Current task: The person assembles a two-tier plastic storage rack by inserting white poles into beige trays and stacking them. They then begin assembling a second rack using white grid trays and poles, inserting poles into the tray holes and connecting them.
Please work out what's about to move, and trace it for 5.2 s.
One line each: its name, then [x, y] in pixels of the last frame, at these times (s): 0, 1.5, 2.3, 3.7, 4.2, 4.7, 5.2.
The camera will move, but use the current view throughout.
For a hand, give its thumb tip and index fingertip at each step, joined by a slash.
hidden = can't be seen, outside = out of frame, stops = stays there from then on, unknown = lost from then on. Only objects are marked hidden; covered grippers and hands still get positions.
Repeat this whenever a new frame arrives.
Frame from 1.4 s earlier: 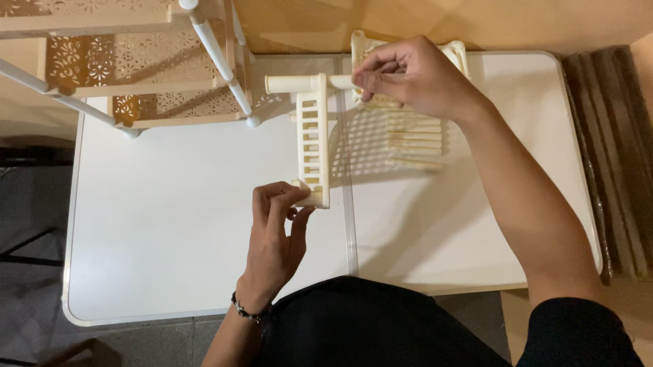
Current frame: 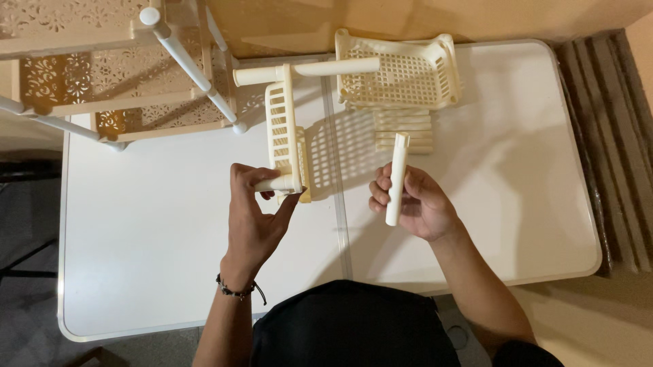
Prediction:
cream grid tray with attached legs: [289, 138] [320, 176] [323, 205] [303, 170] [301, 164] [303, 162] [310, 154]
white plastic pole: [397, 179] [357, 193] [342, 202] [369, 212] [358, 210] [360, 211] [373, 211]
left hand: [301, 192]/[273, 168] [301, 190]/[261, 196] [303, 211]/[266, 220] [319, 225]/[275, 221] [315, 216]/[277, 212] [318, 222]/[285, 213] [325, 218]/[284, 212]
right hand: [411, 179]/[390, 178] [358, 207]/[356, 182] [354, 213]/[348, 194] [377, 215]/[372, 180] [381, 203]/[365, 179] [380, 205]/[365, 179] [379, 224]/[367, 221]

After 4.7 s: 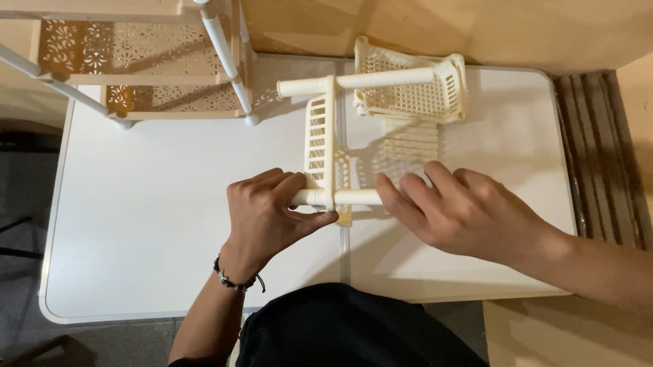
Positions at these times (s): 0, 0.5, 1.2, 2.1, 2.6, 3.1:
cream grid tray with attached legs: [326, 151] [335, 144] [321, 202] [309, 196] stops
white plastic pole: [384, 198] [393, 201] [383, 137] [348, 118] [338, 122] [343, 119]
left hand: [336, 210]/[305, 199] [343, 207]/[305, 198] [339, 160]/[304, 147] [314, 121]/[291, 120] [300, 127]/[282, 129] [272, 129]/[258, 126]
right hand: [401, 195]/[388, 169] [397, 214]/[383, 213] [399, 144]/[396, 130] [366, 116]/[366, 101] [408, 167]/[411, 160] [411, 171]/[413, 162]

